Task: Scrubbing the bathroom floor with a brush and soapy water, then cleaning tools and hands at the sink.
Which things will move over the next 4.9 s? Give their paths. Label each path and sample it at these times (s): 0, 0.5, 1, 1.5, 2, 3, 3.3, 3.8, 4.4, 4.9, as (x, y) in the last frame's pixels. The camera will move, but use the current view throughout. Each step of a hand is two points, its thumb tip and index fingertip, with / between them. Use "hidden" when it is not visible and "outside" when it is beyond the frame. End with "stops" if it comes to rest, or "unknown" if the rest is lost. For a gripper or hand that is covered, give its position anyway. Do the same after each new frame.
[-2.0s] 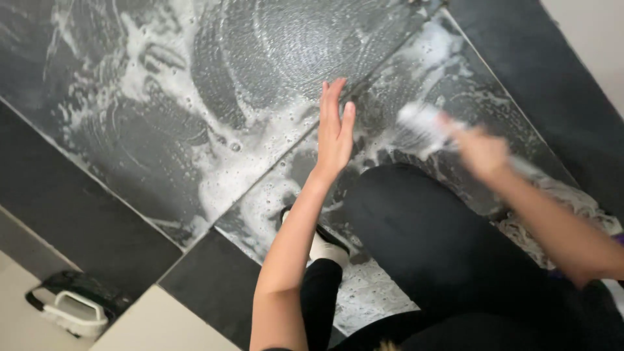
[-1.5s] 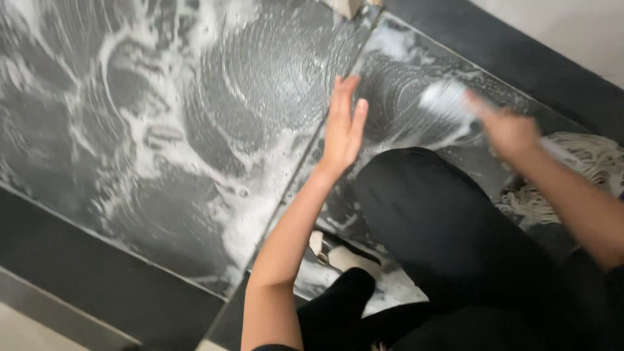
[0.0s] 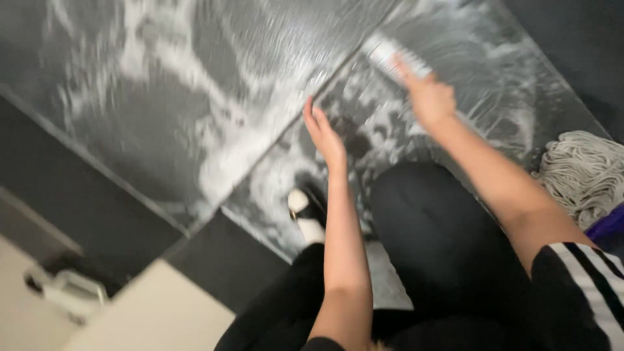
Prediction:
white and grey scrub brush: (409, 68) (350, 118) (298, 151) (266, 185) (258, 201) (392, 114) (500, 67) (526, 85) (543, 83) (452, 120)
left hand: (315, 109)/(309, 97) (286, 190)/(280, 180) (256, 238)/(251, 229) (252, 240)/(249, 226) (254, 247)/(252, 243) (294, 136)/(296, 120) (331, 92)/(335, 79) (503, 65)/(488, 51) (541, 41)/(546, 31) (551, 94)/(572, 85)
right hand: (424, 92)/(399, 63) (378, 130)/(339, 121) (321, 155)/(290, 160) (287, 182)/(263, 195) (273, 193)/(249, 210) (414, 125)/(395, 112) (500, 97)/(497, 58) (516, 120)/(529, 81) (547, 106)/(546, 72) (450, 140)/(475, 118)

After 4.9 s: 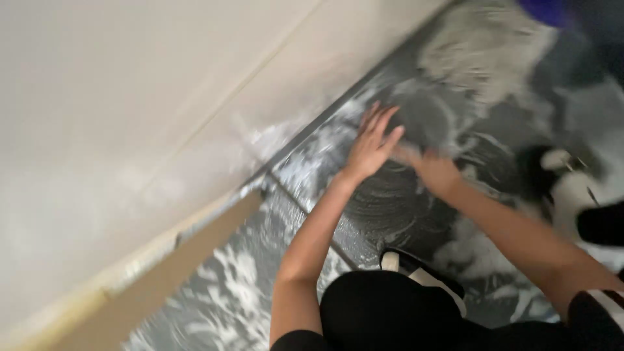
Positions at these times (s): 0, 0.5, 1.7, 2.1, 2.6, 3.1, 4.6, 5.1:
white and grey scrub brush: (408, 156) (441, 157) (622, 198) (605, 226) (607, 222) (608, 196) (560, 76) (552, 84)
left hand: (404, 131)/(399, 105) (426, 102)/(420, 82) (569, 139)/(574, 123) (588, 149)/(586, 126) (620, 165)/outside (611, 132)/(611, 101) (575, 41)/(554, 30) (504, 28)/(491, 22)
right hand: (427, 157)/(409, 137) (458, 178)/(447, 148) (595, 207)/outside (582, 237)/outside (586, 227)/(621, 217) (573, 211)/(617, 191) (535, 106)/(577, 78) (531, 103)/(576, 75)

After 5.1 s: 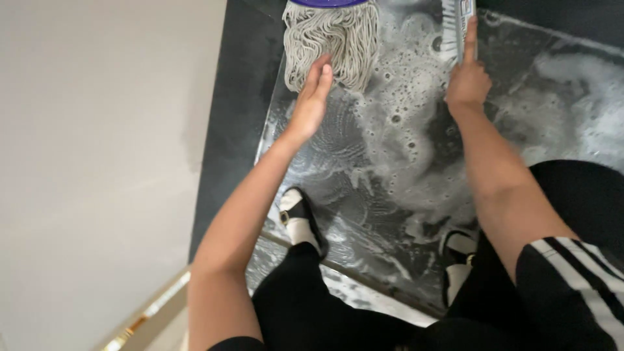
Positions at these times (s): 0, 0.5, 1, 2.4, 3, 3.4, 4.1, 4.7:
white and grey scrub brush: (463, 37) (407, 112) (454, 138) (491, 185) (476, 100) (535, 67) (510, 51) (475, 56)
left hand: (326, 67)/(329, 54) (360, 43)/(367, 31) (423, 45)/(429, 26) (539, 142)/(552, 122) (505, 51)/(512, 28) (456, 10)/outside (461, 5)/outside (516, 68)/(521, 49)
right hand: (458, 63)/(477, 20) (429, 133)/(422, 96) (451, 162)/(460, 130) (484, 203)/(519, 182) (480, 117)/(484, 82) (515, 93)/(527, 76) (501, 81)/(506, 76) (606, 173)/(604, 173)

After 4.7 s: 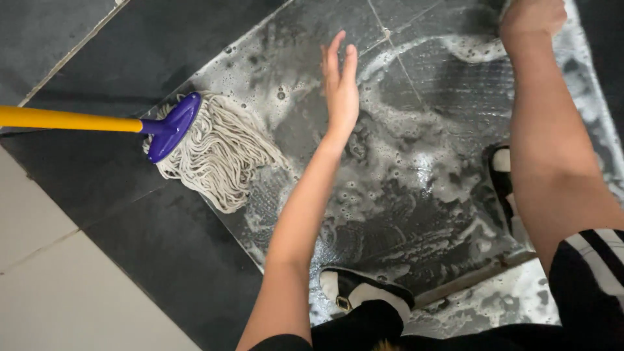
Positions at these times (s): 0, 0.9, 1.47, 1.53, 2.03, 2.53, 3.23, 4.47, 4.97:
white and grey scrub brush: (319, 62) (291, 112) (272, 76) (250, 90) outside (301, 15) outside outside outside
left hand: (345, 52)/(334, 34) (244, 123)/(231, 103) (234, 106)/(212, 85) (227, 105)/(201, 88) (265, 79)/(234, 58) outside outside (126, 26)/(39, 15) (47, 119)/outside
right hand: (518, 4)/(516, 6) (326, 120)/(296, 91) (296, 87)/(298, 82) (282, 93)/(275, 83) outside outside outside outside outside

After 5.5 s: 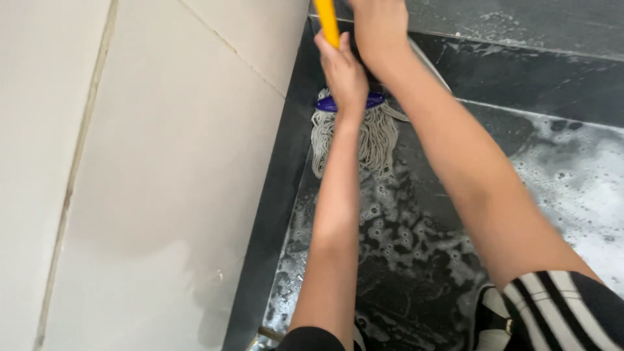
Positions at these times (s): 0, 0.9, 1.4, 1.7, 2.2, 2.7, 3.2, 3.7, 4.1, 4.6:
white and grey scrub brush: (414, 49) (397, 55) (518, 54) (538, 105) (608, 103) outside outside outside outside outside
string mop with purple head and yellow handle: (349, 101) (362, 91) (346, 95) stops
left hand: (346, 35)/(332, 29) (348, 22)/(331, 15) (448, 73)/(412, 57) (481, 117)/(453, 95) (561, 109)/(535, 76) (589, 114)/(564, 79) outside outside (586, 158)/(581, 154) (557, 190)/(547, 188)
right hand: (360, 8)/outside (424, 64)/(384, 48) (541, 70)/(496, 59) (561, 108)/(517, 87) (621, 109)/(584, 89) outside outside outside outside (589, 150)/outside

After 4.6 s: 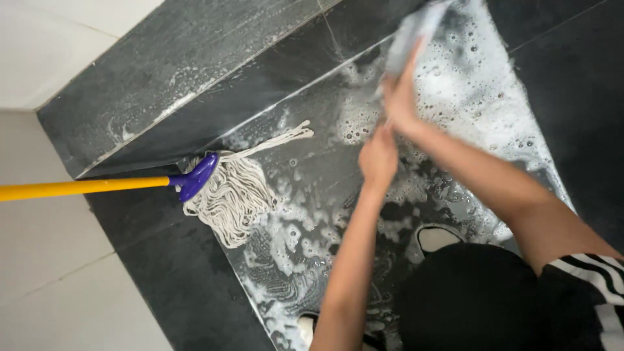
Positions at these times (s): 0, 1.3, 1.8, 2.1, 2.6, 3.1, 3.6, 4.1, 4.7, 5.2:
white and grey scrub brush: (405, 54) (469, 96) (394, 91) (464, 77) (310, 175) (423, 110) (346, 121) (174, 206) (132, 236) (161, 263)
left hand: (388, 128)/(388, 125) (479, 170)/(487, 161) (407, 144)/(402, 132) (451, 124)/(460, 125) (349, 209)/(350, 209) (320, 174)/(313, 169) (279, 199)/(261, 199) (130, 309)/(120, 307) (135, 346)/(126, 341) (148, 325)/(139, 319)
right hand: (389, 75)/(424, 41) (465, 112)/(493, 77) (385, 105)/(395, 66) (453, 85)/(494, 55) (329, 192)/(302, 171) (424, 134)/(419, 106) (371, 141)/(340, 118) (178, 206)/(159, 187) (134, 251)/(129, 206) (163, 282)/(160, 245)

